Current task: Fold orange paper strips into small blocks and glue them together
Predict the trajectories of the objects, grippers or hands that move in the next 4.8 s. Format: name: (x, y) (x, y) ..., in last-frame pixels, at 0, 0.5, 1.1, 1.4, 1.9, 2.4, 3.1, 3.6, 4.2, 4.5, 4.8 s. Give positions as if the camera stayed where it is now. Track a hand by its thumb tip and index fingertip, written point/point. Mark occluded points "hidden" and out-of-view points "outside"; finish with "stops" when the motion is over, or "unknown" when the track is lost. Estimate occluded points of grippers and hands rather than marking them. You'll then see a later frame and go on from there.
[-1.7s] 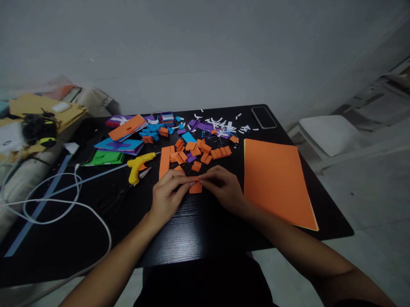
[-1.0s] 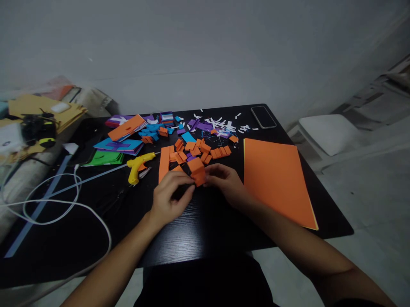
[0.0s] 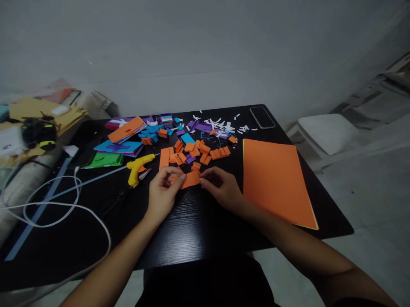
orange paper strip: (190, 179) (191, 182) (194, 180) (195, 179) (194, 179) (197, 182) (196, 187) (197, 187) (199, 186) (198, 187) (200, 180)
left hand: (186, 175)/(181, 174) (196, 185)/(194, 178) (195, 184)/(189, 182) (194, 184)/(189, 181) (192, 180)/(186, 175) (192, 185)/(197, 184) (194, 188)/(202, 180) (196, 186)/(196, 180) (194, 187)/(197, 183) (199, 193)/(196, 191) (194, 187)/(190, 189)
right hand: (199, 181)/(201, 178) (199, 183)/(197, 172) (201, 181)/(198, 172) (202, 181)/(200, 173) (202, 181)/(203, 174) (201, 182)/(203, 176) (198, 189)/(196, 186) (199, 187)/(194, 182) (198, 185)/(198, 186) (199, 184)/(198, 184) (201, 178)/(201, 180)

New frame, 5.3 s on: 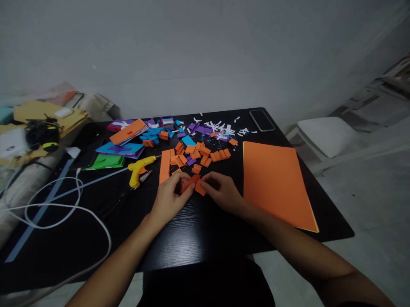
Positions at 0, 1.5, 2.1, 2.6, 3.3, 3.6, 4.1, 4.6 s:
orange paper strip: (195, 184) (191, 193) (192, 189) (194, 183) (190, 187) (192, 183) (193, 185) (196, 181)
left hand: (193, 185)/(190, 182) (191, 187)/(194, 182) (194, 197)/(191, 187) (190, 188)/(188, 190) (192, 182)/(187, 175) (191, 181)/(184, 181) (193, 186)/(196, 178) (194, 193)/(191, 185)
right hand: (200, 183)/(200, 185) (198, 190)/(198, 193) (199, 184)/(200, 186) (200, 182)/(201, 184) (198, 186)/(196, 187) (198, 188)/(197, 179) (202, 182)/(201, 173) (204, 180)/(207, 180)

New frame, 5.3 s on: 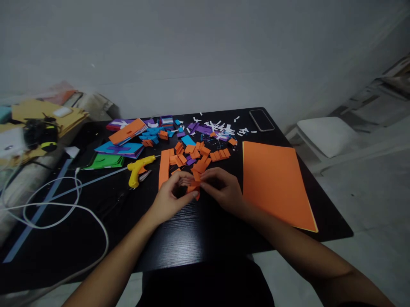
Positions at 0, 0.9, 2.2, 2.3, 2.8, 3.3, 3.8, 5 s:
orange paper strip: (197, 177) (200, 182) (195, 190) (195, 190) (195, 188) (195, 186) (195, 188) (194, 196)
left hand: (197, 192)/(194, 180) (198, 190)/(195, 179) (197, 189)/(195, 179) (197, 189)/(196, 179) (193, 186)/(193, 183) (191, 183)/(192, 184) (192, 185)/(192, 184) (197, 185)/(192, 183)
right hand: (201, 184)/(202, 181) (205, 177)/(215, 173) (199, 184)/(199, 180) (199, 184)/(197, 179) (200, 183)/(197, 174) (200, 183)/(199, 171) (202, 181)/(200, 173) (200, 183)/(198, 182)

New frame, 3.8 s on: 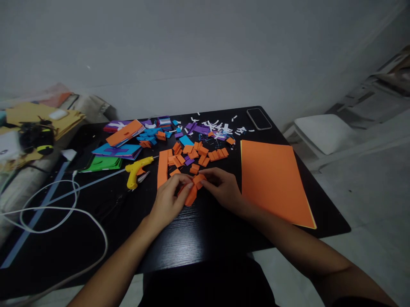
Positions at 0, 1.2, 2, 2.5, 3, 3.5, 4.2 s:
orange paper strip: (194, 188) (193, 196) (193, 195) (200, 200) stops
left hand: (190, 185)/(191, 185) (195, 185)/(190, 183) (193, 195)/(196, 189) (192, 189)/(193, 187) (192, 188)/(192, 188) (191, 188)/(191, 189) (192, 192)/(199, 185)
right hand: (200, 181)/(198, 173) (198, 183)/(197, 182) (195, 191)/(196, 184) (198, 185)/(197, 182) (198, 184)/(197, 182) (198, 185)/(197, 183) (197, 188)/(196, 184)

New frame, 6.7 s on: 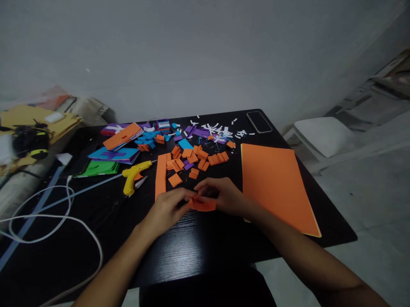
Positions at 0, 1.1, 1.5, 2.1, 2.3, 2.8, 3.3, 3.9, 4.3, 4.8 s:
orange paper strip: (202, 203) (200, 199) (200, 202) (194, 199) (193, 200) (196, 199) (195, 198) (199, 188) (193, 185) (194, 190)
left hand: (192, 200)/(197, 197) (183, 188)/(182, 193) (199, 192)/(190, 198) (199, 192)/(189, 193) (197, 190)/(190, 191) (193, 191)/(190, 186) (193, 187)/(192, 182) (188, 190)/(177, 182) (191, 191)/(192, 188) (194, 191)/(193, 196)
right hand: (197, 200)/(196, 193) (201, 190)/(198, 188) (204, 189)/(199, 189) (202, 189)/(199, 185) (202, 189)/(199, 185) (202, 189)/(200, 186) (203, 188)/(201, 186) (203, 186)/(204, 182) (200, 191)/(203, 187) (198, 191)/(201, 187)

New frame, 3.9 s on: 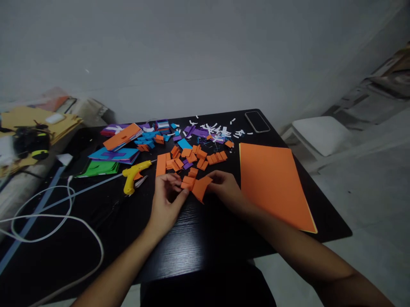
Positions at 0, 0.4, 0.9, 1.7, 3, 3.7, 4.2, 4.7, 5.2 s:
orange paper strip: (198, 187) (192, 184) (193, 189) (189, 187) (189, 190) (193, 195) (195, 204) (191, 206) (193, 208)
left hand: (187, 189)/(176, 181) (190, 190)/(191, 187) (193, 190)/(192, 195) (187, 188)/(190, 181) (186, 190)/(192, 184) (195, 208)/(200, 190) (194, 193)/(193, 185) (193, 191)/(191, 191) (190, 189)/(189, 192)
right hand: (202, 185)/(203, 181) (199, 190)/(202, 186) (198, 190)/(200, 186) (197, 190)/(198, 185) (196, 190)/(195, 185) (201, 184)/(202, 179) (198, 191)/(195, 187) (196, 193)/(196, 184) (193, 199)/(194, 190)

